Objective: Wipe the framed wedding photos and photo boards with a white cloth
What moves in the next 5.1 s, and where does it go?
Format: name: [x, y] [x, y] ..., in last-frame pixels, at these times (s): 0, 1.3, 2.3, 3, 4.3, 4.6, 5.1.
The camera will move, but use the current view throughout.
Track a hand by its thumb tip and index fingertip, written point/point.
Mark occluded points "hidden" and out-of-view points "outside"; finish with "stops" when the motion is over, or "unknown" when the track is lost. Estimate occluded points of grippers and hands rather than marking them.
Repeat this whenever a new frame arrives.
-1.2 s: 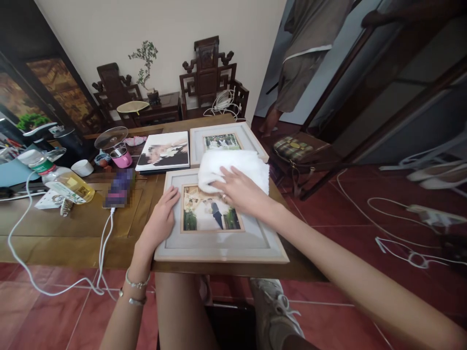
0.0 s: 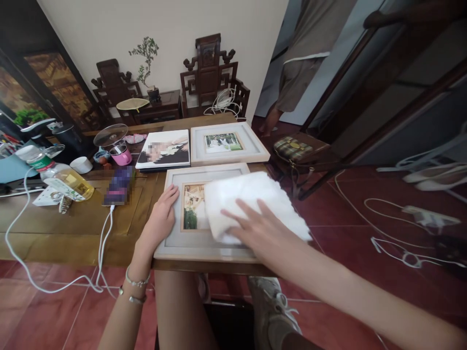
white cloth: [252, 207] [234, 220] [227, 209] [233, 259] [281, 214] [227, 141] [241, 166]
right hand: [256, 236]/[225, 232] [240, 251]/[205, 243] [233, 237]/[200, 231] [227, 311]/[201, 296] [292, 239]/[258, 249] [235, 165]/[204, 158] [242, 180]/[220, 181]

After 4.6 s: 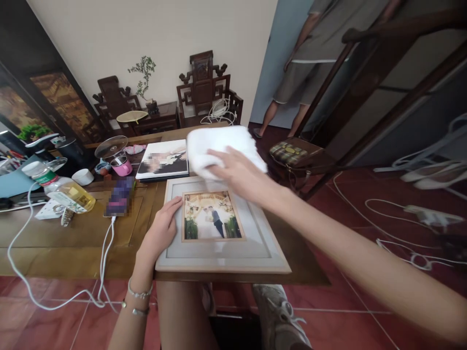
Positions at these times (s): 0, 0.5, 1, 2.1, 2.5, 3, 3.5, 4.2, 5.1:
white cloth: [223, 152] [237, 174] [284, 226] [274, 259] [246, 170] [264, 261] [228, 171] [238, 238] [244, 261]
right hand: [231, 174]/[202, 168] [239, 187]/[218, 189] [289, 255]/[249, 246] [275, 294]/[233, 283] [249, 188]/[226, 179] [262, 304]/[225, 293] [234, 191]/[210, 185] [245, 267]/[209, 265] [255, 305]/[212, 299]

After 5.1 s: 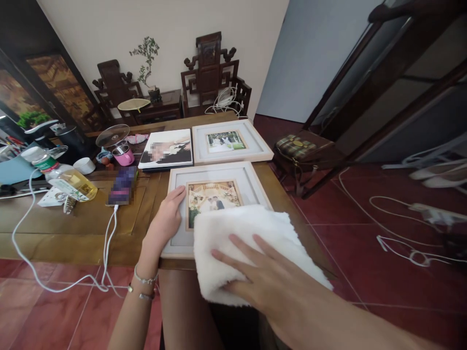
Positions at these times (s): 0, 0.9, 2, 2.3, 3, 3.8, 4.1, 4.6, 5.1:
white cloth: [250, 253] [254, 258] [238, 243] [221, 192] [279, 213] [302, 221] [279, 182] [310, 233] [266, 167]
right hand: [259, 295]/[216, 288] [254, 316]/[218, 295] [236, 281]/[201, 267] [217, 219]/[195, 211] [293, 249]/[264, 258] [312, 257]/[281, 265] [284, 206]/[255, 207] [300, 271]/[267, 265] [261, 188]/[242, 185]

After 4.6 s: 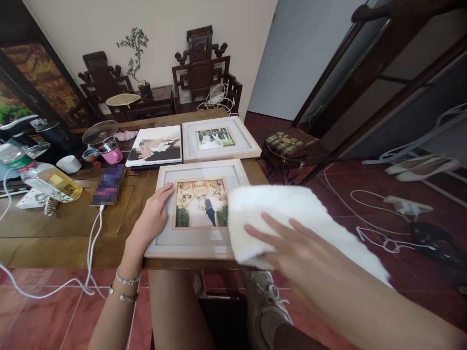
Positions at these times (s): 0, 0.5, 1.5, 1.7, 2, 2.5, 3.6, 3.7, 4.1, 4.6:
white cloth: [292, 228] [252, 164] [251, 161] [219, 163] [197, 168] [200, 206] [203, 168] [215, 166] [233, 158] [252, 214]
left hand: [163, 203]/[176, 188] [164, 204]/[178, 190] [166, 203]/[179, 187] [171, 199]/[177, 183] [171, 195]/[173, 183] [165, 195]/[171, 180] [163, 207]/[181, 196] [163, 207]/[180, 195] [166, 206]/[181, 192] [175, 199]/[178, 186]
right hand: [282, 266]/[252, 261] [247, 185]/[230, 182] [243, 177]/[229, 176] [202, 182]/[193, 178] [179, 191]/[173, 186] [180, 238]/[171, 234] [210, 183]/[190, 185] [224, 181]/[203, 184] [244, 173]/[222, 164] [248, 243]/[223, 237]

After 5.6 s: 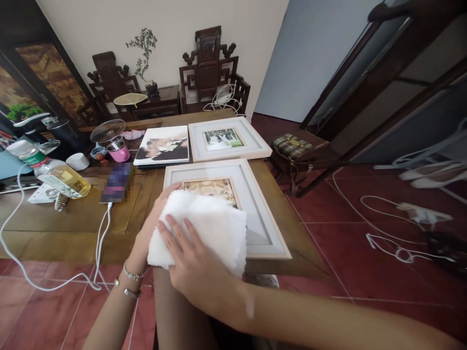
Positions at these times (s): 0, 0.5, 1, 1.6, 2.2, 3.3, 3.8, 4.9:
white cloth: [199, 231] [276, 231] [240, 152] [252, 247] [239, 181] [244, 198] [235, 192] [224, 170]
right hand: [169, 258]/[164, 244] [248, 260]/[244, 262] [249, 173]/[222, 166] [257, 282]/[218, 274] [239, 205]/[215, 199] [239, 225]/[213, 221] [229, 217]/[206, 209] [214, 193]/[199, 185]

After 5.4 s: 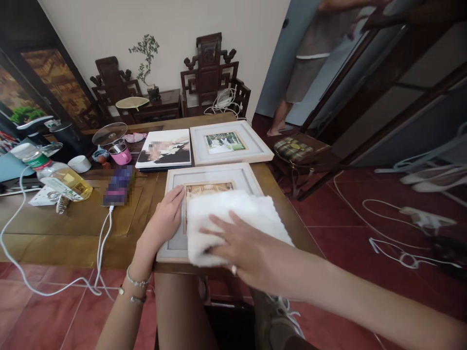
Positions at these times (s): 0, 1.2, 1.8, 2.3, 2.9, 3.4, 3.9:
white cloth: [235, 226] [244, 229] [206, 163] [239, 166] [294, 249] [251, 151] [278, 251]
right hand: [235, 257]/[207, 257] [237, 266]/[210, 259] [210, 184]/[187, 180] [243, 180]/[220, 183] [303, 279]/[253, 272] [253, 175]/[229, 169] [267, 276]/[237, 275]

